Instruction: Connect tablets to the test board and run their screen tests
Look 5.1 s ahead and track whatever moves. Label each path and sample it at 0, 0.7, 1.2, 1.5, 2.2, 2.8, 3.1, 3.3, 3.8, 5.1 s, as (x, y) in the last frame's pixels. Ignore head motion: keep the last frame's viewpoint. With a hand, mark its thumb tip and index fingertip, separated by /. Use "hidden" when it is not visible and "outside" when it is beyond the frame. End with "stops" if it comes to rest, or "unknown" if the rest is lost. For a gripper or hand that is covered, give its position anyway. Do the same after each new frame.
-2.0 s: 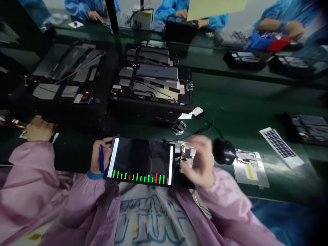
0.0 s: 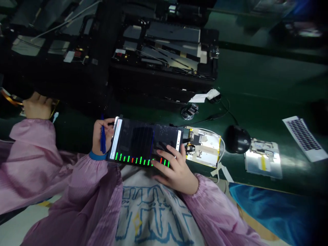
white USB cable: (220, 139) (226, 141) (220, 138) (220, 138) (220, 138) (223, 139) (230, 139) (230, 142) (231, 143) (226, 143)
right hand: (157, 172)/(154, 163) (189, 129)/(187, 127) (172, 151)/(174, 136) (172, 152)/(177, 133) (145, 160)/(147, 139) (191, 124)/(188, 124) (195, 127)/(193, 128) (190, 143)/(188, 144) (191, 147)/(190, 147) (187, 151)/(183, 149)

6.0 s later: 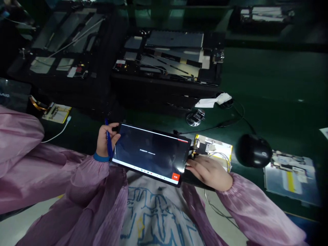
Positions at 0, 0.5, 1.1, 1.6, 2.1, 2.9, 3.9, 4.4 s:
black tablet screen assembly: (150, 153) (147, 149) (145, 145) (145, 146) (145, 145) (148, 147) stops
blue pen: (109, 141) (110, 136) (111, 133) (111, 133) (109, 135) (112, 136) (109, 140) (109, 138)
white USB cable: (223, 155) (236, 151) (253, 154) (250, 154) (251, 154) (236, 151) (224, 153) (228, 153)
right hand: (188, 167)/(185, 163) (190, 162)/(188, 157) (195, 158)/(190, 156) (194, 159)/(190, 157) (195, 158)/(190, 155) (190, 159)/(186, 156) (186, 162)/(184, 160) (190, 163)/(186, 157)

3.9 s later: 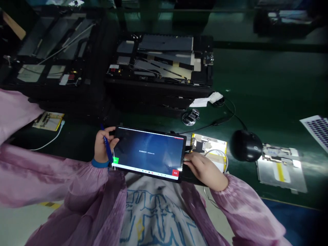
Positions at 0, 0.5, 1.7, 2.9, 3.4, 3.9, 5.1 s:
black tablet screen assembly: (148, 153) (147, 152) (144, 149) (144, 147) (142, 147) (144, 147) (149, 153)
blue pen: (107, 146) (107, 144) (107, 141) (111, 138) (107, 139) (109, 139) (109, 144)
white USB cable: (220, 152) (223, 151) hidden (241, 147) (238, 148) (238, 148) (228, 149)
black USB adapter cable: (217, 122) (217, 122) (236, 121) (229, 122) (228, 122) (229, 122) (217, 126)
right hand: (186, 162)/(183, 160) (189, 163)/(185, 158) (210, 132)/(206, 128) (195, 158)/(192, 161) (196, 159)/(192, 162) (196, 159)/(194, 163) (188, 162)/(185, 157)

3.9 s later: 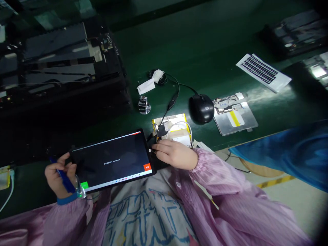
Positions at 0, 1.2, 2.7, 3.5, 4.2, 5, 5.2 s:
black tablet screen assembly: (112, 161) (116, 166) (116, 166) (116, 166) (112, 169) (107, 172) (109, 171)
blue pen: (63, 176) (67, 182) (69, 180) (68, 179) (68, 182) (67, 185) (67, 185)
white USB cable: (186, 124) (179, 128) (179, 129) (179, 127) (174, 134) stops
black USB adapter cable: (171, 103) (166, 110) (165, 110) (164, 109) (163, 106) stops
left hand: (80, 164)/(64, 169) (78, 168)/(66, 174) (80, 168)/(68, 173) (83, 169)/(67, 173) (82, 172)/(69, 176) stops
right hand: (155, 153)/(157, 155) (150, 158)/(146, 155) (146, 158)/(143, 160) (150, 156)/(150, 162) (102, 195)/(88, 178) (121, 178)/(112, 150) (124, 178)/(113, 153)

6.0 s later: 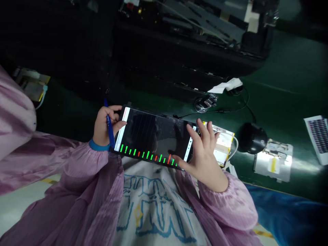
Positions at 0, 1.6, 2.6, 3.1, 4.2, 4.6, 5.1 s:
blue pen: (110, 126) (105, 126) (106, 123) (109, 119) stops
white USB cable: (236, 140) (233, 116) (235, 129) stops
left hand: (127, 122)/(112, 119) (121, 121)/(106, 117) (121, 113)/(114, 111) (126, 113)/(115, 109) (128, 112)/(116, 109) (128, 111)/(116, 108) (129, 109)/(116, 107)
right hand: (174, 153)/(186, 125) (231, 115)/(226, 114) (201, 136)/(208, 113) (223, 134)/(233, 122) (187, 156)/(215, 126) (208, 137)/(226, 121) (210, 138)/(205, 130)

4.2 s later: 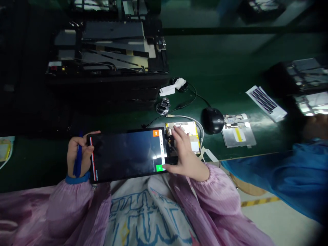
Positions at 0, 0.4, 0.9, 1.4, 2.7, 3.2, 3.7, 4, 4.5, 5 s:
black tablet screen assembly: (128, 156) (128, 155) (128, 155) (128, 155) (128, 156) (128, 156) (128, 156) (119, 174) (131, 157) (129, 159)
blue pen: (78, 157) (78, 157) (78, 157) (77, 158) (78, 156) (78, 157) (76, 158) (74, 171) (71, 199) (86, 199)
right hand: (162, 163)/(172, 130) (175, 138)/(183, 120) (177, 139)/(171, 133) (174, 142)/(169, 137) (176, 143)/(172, 142) (176, 142)/(172, 141) (178, 144)/(172, 141) (170, 161)/(168, 156) (174, 154)/(159, 150) (157, 151)/(156, 139)

